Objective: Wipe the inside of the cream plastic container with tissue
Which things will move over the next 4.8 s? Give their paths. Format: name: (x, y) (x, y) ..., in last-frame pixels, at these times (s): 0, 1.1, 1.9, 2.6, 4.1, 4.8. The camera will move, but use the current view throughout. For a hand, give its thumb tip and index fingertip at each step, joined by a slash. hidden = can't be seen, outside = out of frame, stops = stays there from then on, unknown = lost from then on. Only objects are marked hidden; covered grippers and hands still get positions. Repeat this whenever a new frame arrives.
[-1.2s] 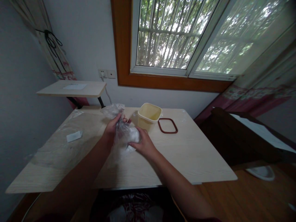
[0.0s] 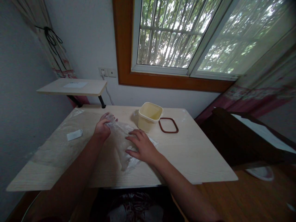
clear plastic bag of white tissues: (128, 143) (132, 142) (137, 145) (138, 149) (137, 145) (139, 149)
left hand: (111, 121)/(109, 114) (126, 141)/(129, 129) (115, 132)/(118, 131) (117, 130)/(119, 130) (113, 122)/(114, 118) (123, 135)/(129, 130)
right hand: (128, 153)/(126, 139) (140, 151)/(133, 149) (143, 147)/(140, 150) (120, 142)/(124, 126) (130, 139)/(131, 136) (129, 140)/(129, 138)

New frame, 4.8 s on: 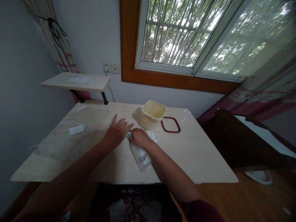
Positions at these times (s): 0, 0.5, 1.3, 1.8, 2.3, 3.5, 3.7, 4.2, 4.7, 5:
left hand: (125, 132)/(132, 127) (118, 127)/(118, 129) (119, 129)/(119, 131) (123, 129)/(121, 131) (121, 124)/(118, 129) (117, 119)/(121, 127) (114, 117)/(118, 128) (111, 118)/(117, 128) (111, 116)/(114, 128) (110, 116)/(113, 127)
right hand: (131, 138)/(130, 135) (132, 137)/(131, 136) (125, 135)/(127, 132) (125, 135)/(127, 135) (126, 134)/(127, 135) (123, 136)/(126, 138) (121, 136)/(124, 136) (122, 135)/(125, 136) (121, 136)/(124, 136) (121, 135)/(123, 137)

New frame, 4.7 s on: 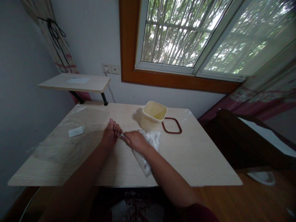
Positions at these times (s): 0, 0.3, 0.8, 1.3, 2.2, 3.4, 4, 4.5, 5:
clear plastic bag of white tissues: (144, 149) (144, 149) (135, 147) (125, 136) (119, 129) (121, 130) (119, 130) (119, 127) (118, 128)
left hand: (111, 118)/(114, 130) (110, 118)/(113, 129) (116, 124)/(120, 119) (127, 133)/(125, 124) (115, 130)/(119, 130) (121, 133)/(122, 135) (130, 140)/(133, 120) (133, 135)/(135, 132) (133, 135)/(131, 136)
right hand: (121, 138)/(125, 138) (121, 137)/(123, 139) (125, 127)/(125, 130) (123, 123)/(121, 125) (137, 124)/(136, 128) (140, 127)/(139, 128) (143, 128)/(142, 128) (143, 128)/(142, 130) unknown

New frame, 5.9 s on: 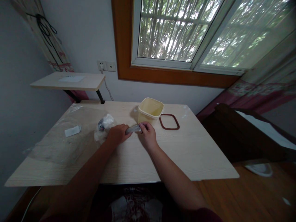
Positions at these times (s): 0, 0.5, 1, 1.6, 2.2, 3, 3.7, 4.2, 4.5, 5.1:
left hand: (131, 132)/(129, 129) (130, 129)/(128, 133) (128, 132)/(127, 132) (134, 133)/(131, 134) (129, 127)/(131, 128) (129, 130)/(130, 127) (128, 127)/(130, 133) (129, 129)/(126, 132) (126, 126)/(123, 131) (131, 134)/(127, 130)
right hand: (140, 124)/(139, 126) (142, 124)/(138, 126) (131, 133)/(132, 125) (137, 127)/(137, 128) (140, 125)/(142, 124) (138, 128)/(138, 127) (137, 129)/(137, 127) (144, 124)/(140, 125) (142, 125)/(138, 123) (136, 128)/(136, 129)

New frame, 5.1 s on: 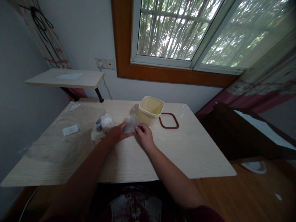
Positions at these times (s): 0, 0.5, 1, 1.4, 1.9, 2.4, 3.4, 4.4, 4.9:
clear plastic bag of white tissues: (105, 126) (105, 126) (105, 125) (111, 126) (110, 126) (107, 125) (106, 126) (113, 125) (112, 124)
left hand: (131, 133)/(127, 128) (130, 132)/(127, 131) (128, 128)/(123, 132) (131, 137)/(131, 136) (134, 135)/(130, 137) (130, 131)/(132, 129) (128, 127)/(128, 130) (132, 134)/(129, 136) (125, 132)/(125, 132)
right hand: (135, 127)/(135, 128) (138, 126)/(138, 126) (137, 126)/(138, 125) (128, 134)/(130, 128) (142, 123)/(139, 131) (139, 123)/(138, 132) (134, 128)/(133, 124) (141, 124)/(139, 127) (143, 122)/(141, 126)

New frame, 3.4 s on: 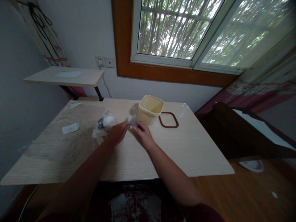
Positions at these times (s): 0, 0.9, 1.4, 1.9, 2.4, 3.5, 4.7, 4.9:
clear plastic bag of white tissues: (106, 125) (113, 124) (112, 122) (114, 124) (116, 125) (116, 125) (113, 125) (113, 125)
left hand: (128, 126)/(128, 128) (132, 133)/(129, 134) (125, 131)/(125, 131) (118, 130)/(121, 128) (117, 130)/(121, 127) (119, 128)/(119, 129) (130, 133)/(128, 132) (129, 133)/(127, 134)
right hand: (134, 127)/(133, 123) (141, 122)/(139, 126) (143, 121)/(141, 125) (145, 120)/(143, 124) (143, 122)/(140, 125) unknown

